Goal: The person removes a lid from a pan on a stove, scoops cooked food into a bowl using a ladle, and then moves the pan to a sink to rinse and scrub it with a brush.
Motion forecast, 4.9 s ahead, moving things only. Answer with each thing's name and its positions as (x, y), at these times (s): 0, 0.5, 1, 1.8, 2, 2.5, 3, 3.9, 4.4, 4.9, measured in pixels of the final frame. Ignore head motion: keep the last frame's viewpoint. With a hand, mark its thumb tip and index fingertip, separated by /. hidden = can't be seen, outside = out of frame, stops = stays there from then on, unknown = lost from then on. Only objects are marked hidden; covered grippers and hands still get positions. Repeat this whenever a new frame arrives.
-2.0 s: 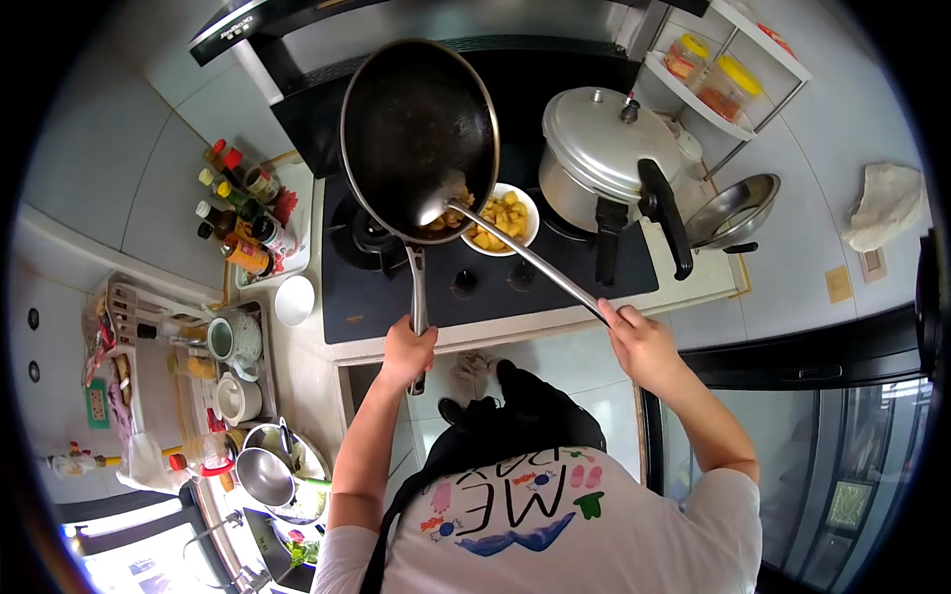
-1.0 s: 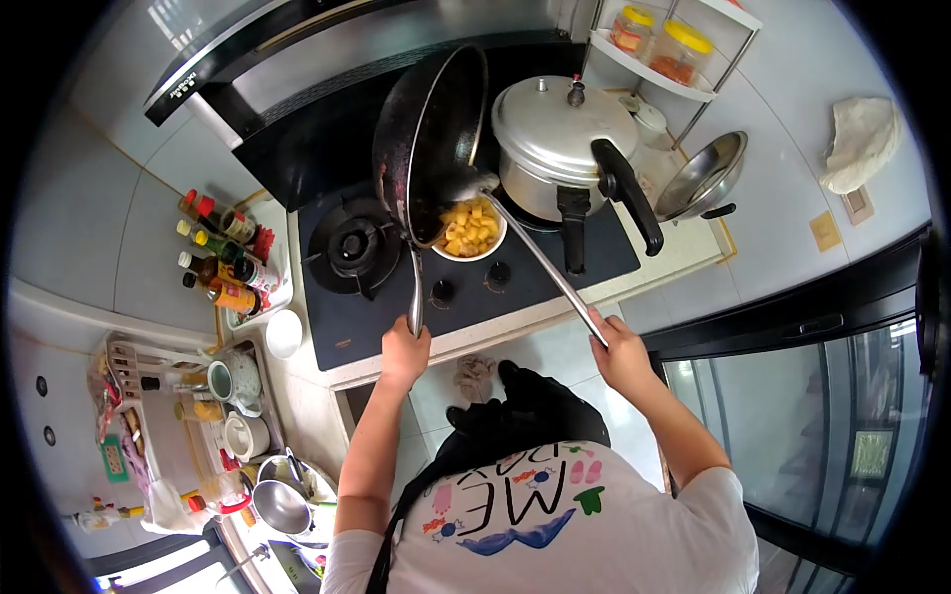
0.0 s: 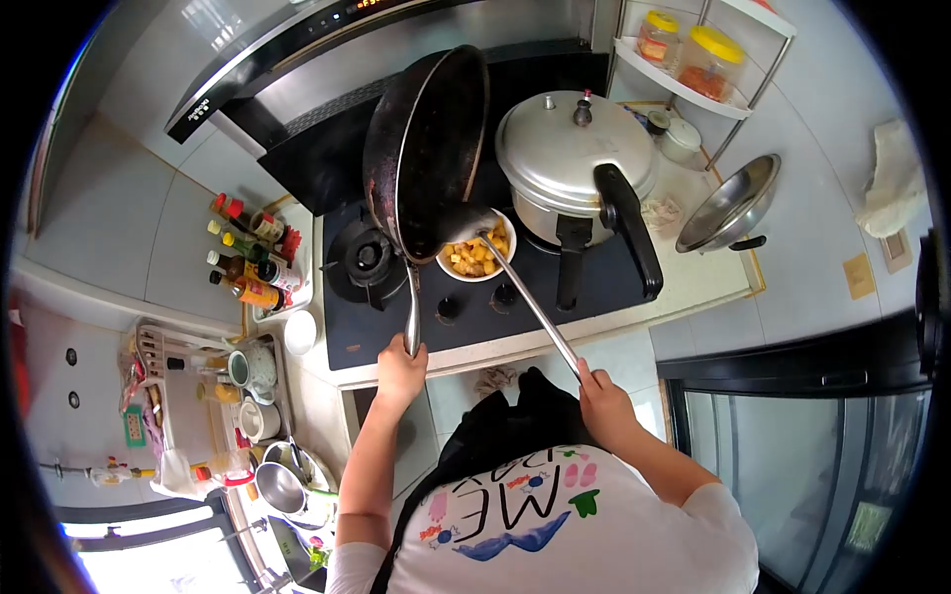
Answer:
black wok with steel handle: (425, 156) (396, 174) (281, 408) outside outside outside outside outside stops
long steel ladle: (516, 281) (542, 290) (476, 387) outside outside outside outside outside outside outside
left hand: (422, 344)/(411, 350) (434, 351)/(426, 360) (392, 510)/(387, 510) outside outside outside outside outside outside outside
right hand: (584, 392)/(582, 364) (607, 405)/(607, 372) (578, 490)/(564, 451) outside outside (271, 565)/(264, 560) outside outside outside outside

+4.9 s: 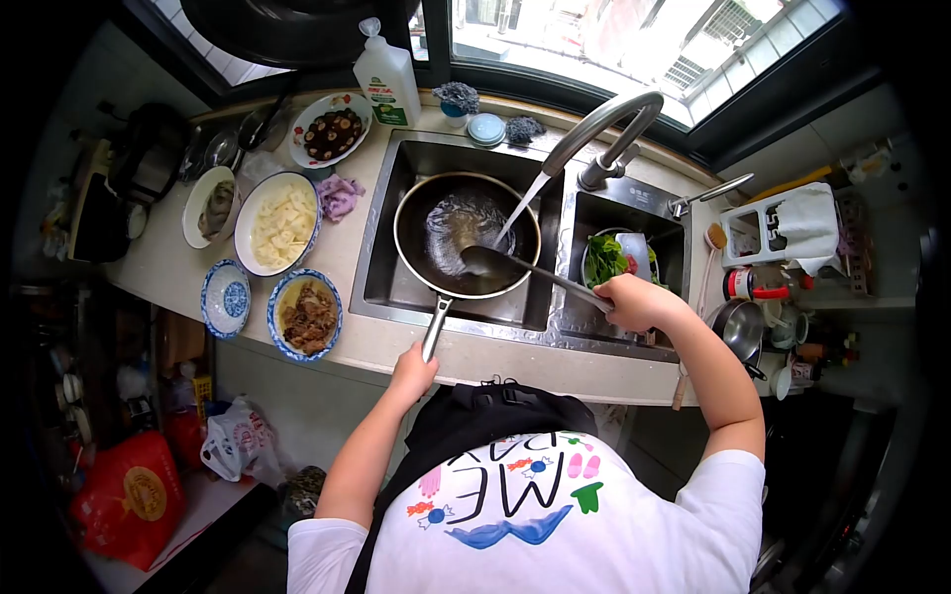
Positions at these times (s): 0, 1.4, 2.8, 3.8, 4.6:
long steel ladle: (538, 273) (499, 253) (553, 290) (532, 297) (533, 311)
left hand: (435, 359)/(426, 355) (431, 358)/(423, 350) (432, 358)/(423, 351) (443, 342)/(437, 339) (430, 374)/(424, 374)
right hand: (617, 314)/(604, 309) (554, 302)/(545, 296) (596, 334)/(600, 334) (617, 358)/(599, 338) (608, 402)/(595, 369)

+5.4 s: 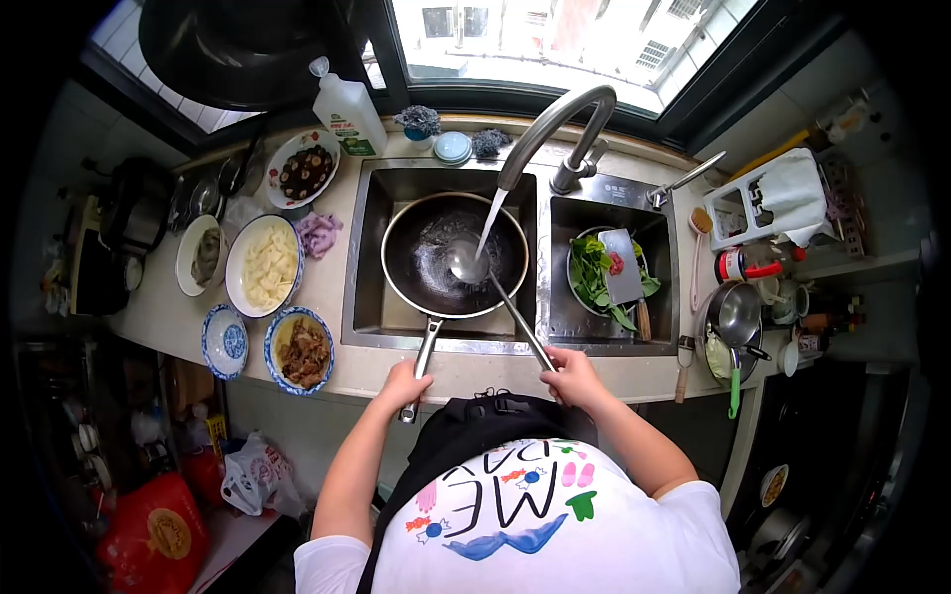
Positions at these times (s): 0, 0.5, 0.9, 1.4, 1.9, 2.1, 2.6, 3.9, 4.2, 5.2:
long steel ladle: (508, 306) (488, 316) (482, 307) (485, 301) (468, 307) (461, 319) (461, 316) (448, 316) (450, 323) (457, 327)
pink dish brush: (697, 248) (697, 248) (697, 248) (698, 244) (553, 262) (490, 271) (482, 253) (486, 279) (500, 256) (490, 251)
left hand: (428, 379)/(422, 377) (490, 338)/(502, 357) (485, 335)/(492, 344) (481, 333)/(485, 341) (459, 359)/(462, 368) (455, 370)/(457, 378) (462, 370)/(455, 382) (457, 374)/(449, 383) (451, 377)/(443, 386) (451, 376)/(444, 390)
right hand: (541, 377)/(543, 352) (504, 346)/(499, 350) (629, 291)/(633, 284) (689, 273)/(691, 277) (577, 310)/(582, 306) (514, 297)/(519, 291) (506, 278)/(507, 271) (511, 301)/(515, 298) (522, 280)/(524, 272) (515, 278)/(515, 271)

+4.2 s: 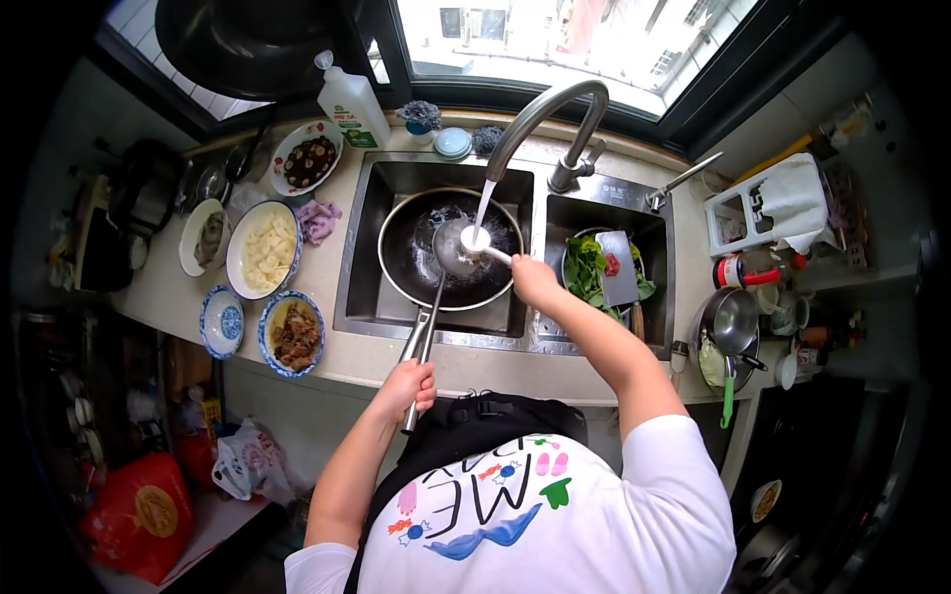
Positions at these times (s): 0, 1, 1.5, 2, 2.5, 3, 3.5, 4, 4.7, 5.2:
long steel ladle: (435, 310) (442, 315) (441, 308) (453, 301) (449, 299) (427, 304) (397, 279) (413, 301) (393, 286) (408, 293)
pink dish brush: (492, 249) (482, 244) (480, 274) (507, 256) (507, 256) (478, 235) (488, 243) (488, 254) (480, 281) (461, 245)
left hand: (433, 364)/(425, 372) (433, 363)/(425, 377) (438, 353)/(428, 366) (439, 350)/(432, 361) (439, 351)/(432, 362) (426, 364)/(419, 372) (408, 358)/(404, 364) (416, 371)/(409, 378) (390, 362)/(384, 369) (383, 370)/(374, 365)
right hand: (513, 274)/(515, 267) (506, 271)/(507, 265) (500, 301)/(506, 299) (549, 215)/(559, 217) (535, 235)/(547, 214) (507, 263)/(503, 247) (511, 273)/(513, 266) (510, 276)/(513, 273) (513, 291)/(513, 284) (494, 279)/(494, 262)

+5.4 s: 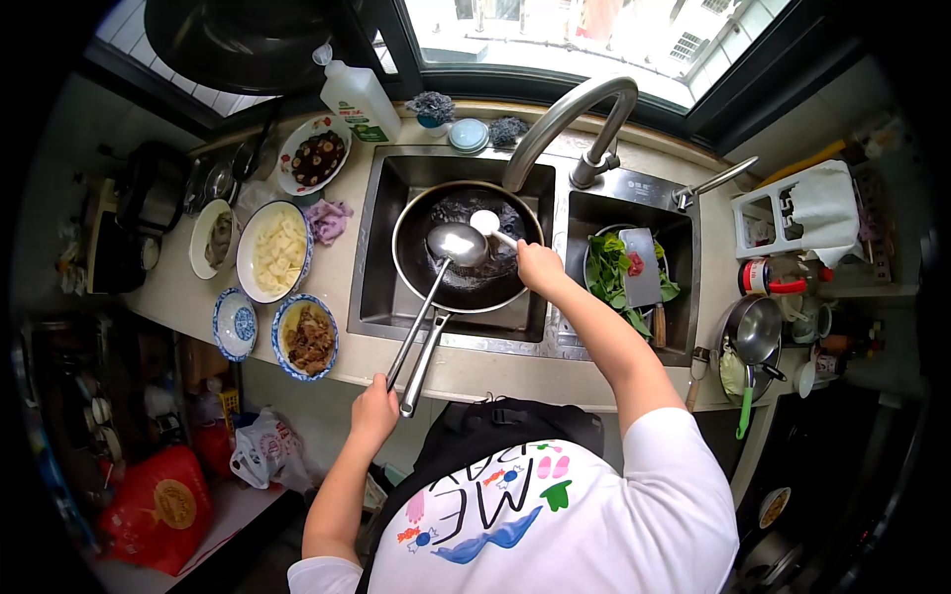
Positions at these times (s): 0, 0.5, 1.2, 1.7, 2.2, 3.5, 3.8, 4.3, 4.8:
long steel ladle: (426, 303) (399, 302) (401, 283) (414, 294) (416, 307) (415, 312) (417, 301) (411, 305) (373, 288)
pink dish brush: (501, 235) (471, 251) (503, 229) (473, 244) (480, 243) (462, 224) (491, 224) (458, 220) (477, 223)
left hand: (393, 391)/(384, 385) (383, 382)/(373, 378) (388, 377)/(378, 374) (397, 380)/(388, 376) (385, 396)/(377, 391) (368, 391)/(364, 374) (370, 397)/(363, 381) (375, 394)/(369, 385) (413, 389)/(396, 380)
right hand: (521, 255)/(524, 248) (503, 276)/(505, 271) (518, 251)/(522, 244) (504, 274)/(507, 264) (504, 256)/(506, 253) (493, 240)/(494, 234) (507, 243)/(509, 234) (493, 244)/(498, 239) (481, 240)/(487, 242)

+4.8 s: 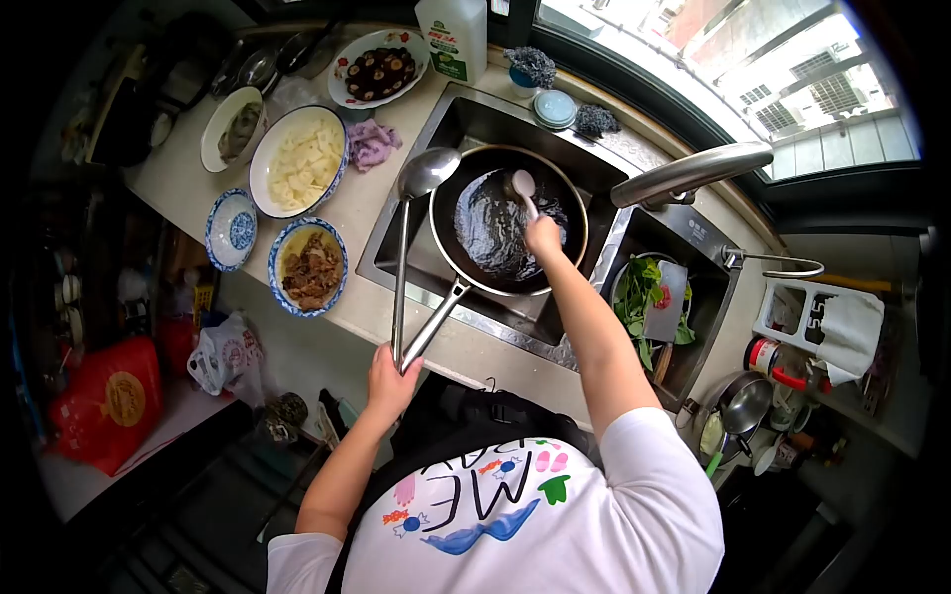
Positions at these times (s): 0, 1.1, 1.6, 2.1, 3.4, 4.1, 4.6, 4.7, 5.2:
pink dish brush: (529, 200) (542, 265) (536, 270) (502, 268) (520, 265) (538, 231) (528, 238) (516, 269) (531, 269)
right hand: (528, 220)/(533, 223) (563, 285)/(564, 283) (557, 281)/(559, 281) (538, 282)/(533, 277) (547, 283)/(550, 277) (551, 259)/(554, 255) (542, 266)/(545, 262) (542, 297)/(542, 290) (556, 292)/(554, 290)

